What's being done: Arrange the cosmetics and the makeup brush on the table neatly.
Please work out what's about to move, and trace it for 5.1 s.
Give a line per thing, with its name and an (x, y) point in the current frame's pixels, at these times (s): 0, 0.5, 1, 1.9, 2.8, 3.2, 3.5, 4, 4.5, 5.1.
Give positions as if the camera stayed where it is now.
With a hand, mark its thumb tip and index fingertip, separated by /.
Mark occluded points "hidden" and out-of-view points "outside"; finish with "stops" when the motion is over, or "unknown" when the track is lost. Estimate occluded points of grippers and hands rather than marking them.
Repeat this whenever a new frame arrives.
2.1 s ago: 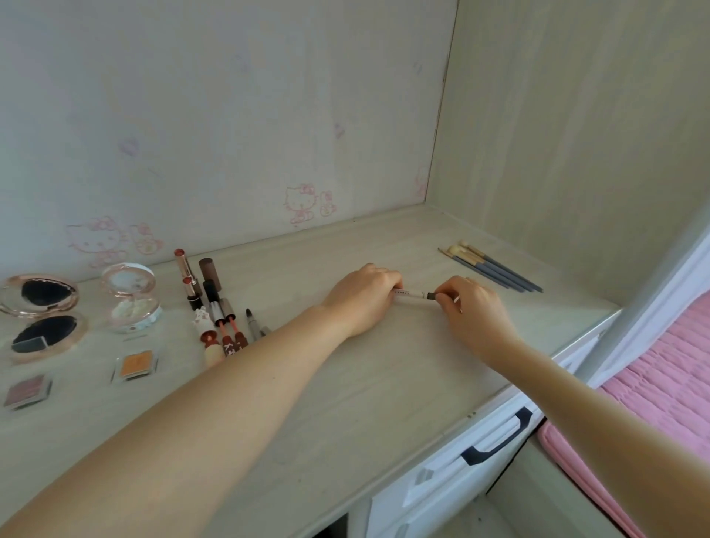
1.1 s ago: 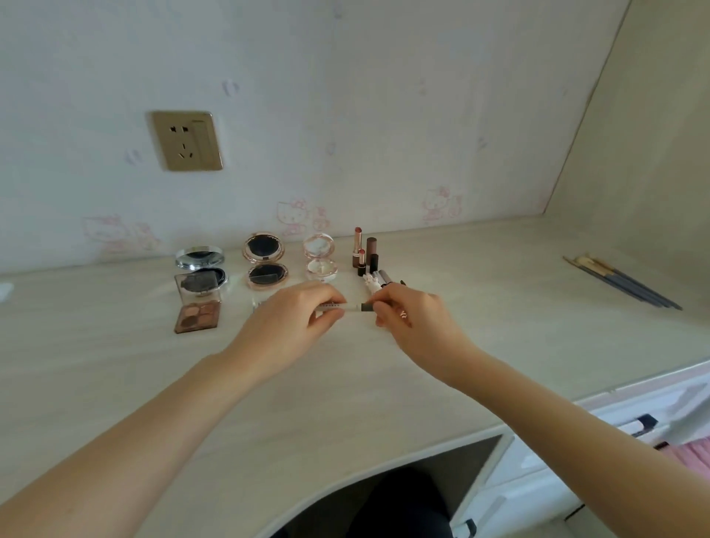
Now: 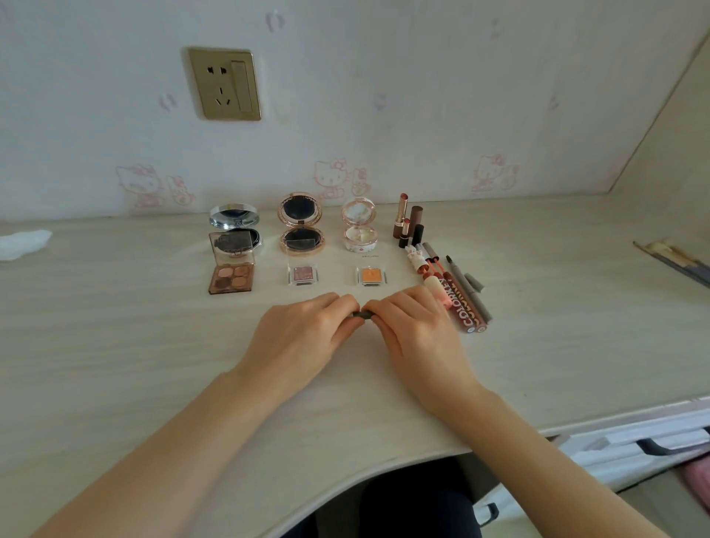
white eyeliner pen: (346, 315) (339, 318) (332, 320) (361, 302) (501, 294) (493, 309) (486, 286) (474, 280) stops
dark gray eyeliner cap: (365, 315) (363, 314) (359, 318) (432, 280) (530, 281) (526, 286) (527, 291) (488, 282) (481, 280) (481, 280)
left hand: (364, 317)/(351, 318) (367, 318)/(355, 310) (367, 334)/(338, 311) (373, 291)/(374, 277) (523, 274)/(513, 258) (521, 280)/(502, 270) (509, 312)/(504, 295) (500, 301)/(495, 284) (501, 294)/(496, 281) (583, 279)/(587, 276)
right hand: (378, 314)/(369, 308) (378, 316)/(370, 308) (381, 323)/(369, 308) (437, 293)/(432, 270) (537, 284)/(531, 271) (531, 287)/(525, 280) (539, 293)/(523, 276) (508, 282)/(489, 272) (520, 281)/(502, 267) (651, 283)/(635, 272)

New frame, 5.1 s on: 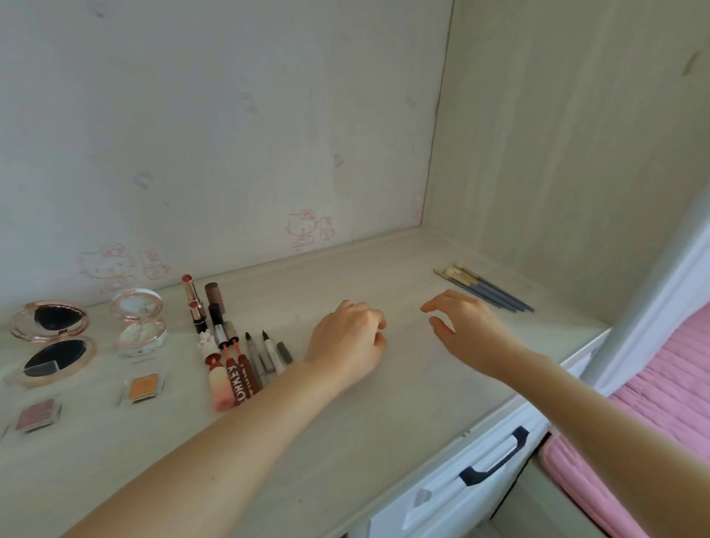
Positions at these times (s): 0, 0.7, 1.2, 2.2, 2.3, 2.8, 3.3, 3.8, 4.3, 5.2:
pair of gray-handled makeup brushes: (472, 289) (486, 295) (482, 309) (436, 268) (450, 271) (460, 289) (430, 271) (408, 287) (356, 309) (49, 451)
bunch of gray-handled makeup brushes: (489, 288) (489, 288) (496, 292) (503, 289) (501, 288) (508, 287) (508, 275) (484, 288) (452, 289) (224, 372)
left hand: (374, 328)/(382, 321) (471, 289)/(467, 281) (474, 284)/(465, 280) (430, 272)/(413, 267) (447, 275)/(429, 273) (456, 292)/(445, 289) (429, 272)/(420, 290) (405, 273)/(415, 283) (359, 299)/(372, 301) (94, 439)/(75, 459)
right hand: (431, 317)/(421, 307) (510, 279)/(505, 275) (498, 283)/(497, 285) (501, 285)/(506, 288) (491, 287)/(500, 293) (515, 303)/(515, 304) (511, 290)/(513, 294) (490, 290)/(495, 296) (448, 285)/(440, 299) (219, 358)/(207, 382)

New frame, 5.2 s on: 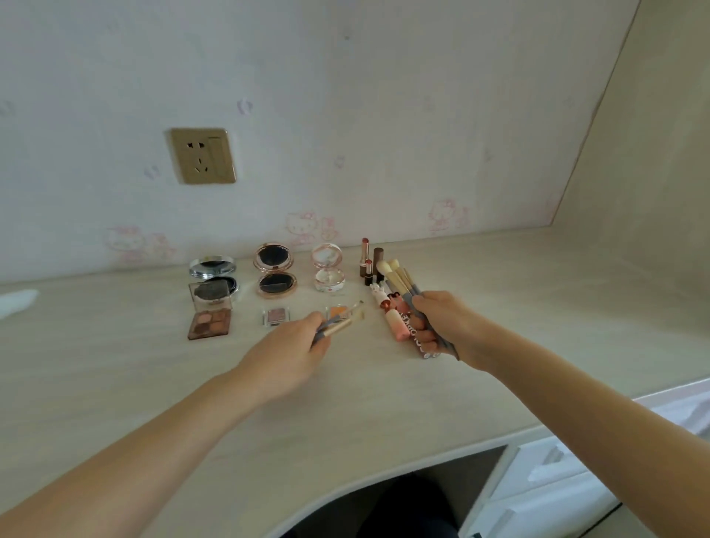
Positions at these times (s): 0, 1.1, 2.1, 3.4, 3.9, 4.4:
pair of gray-handled makeup brushes: (322, 329) (268, 350) hidden (258, 354) stops
bunch of gray-handled makeup brushes: (417, 307) (356, 350) (298, 358) (284, 369) (277, 385) (276, 374)
left hand: (330, 334)/(321, 342) (275, 344)/(279, 338) (302, 323)/(310, 332) (287, 387)/(289, 364) (260, 394)/(263, 377) (261, 384)/(272, 362)
right hand: (408, 298)/(401, 313) (350, 347)/(336, 347) (288, 362)/(273, 379) (353, 361)/(322, 343) (334, 378)/(317, 346) (328, 370)/(315, 353)

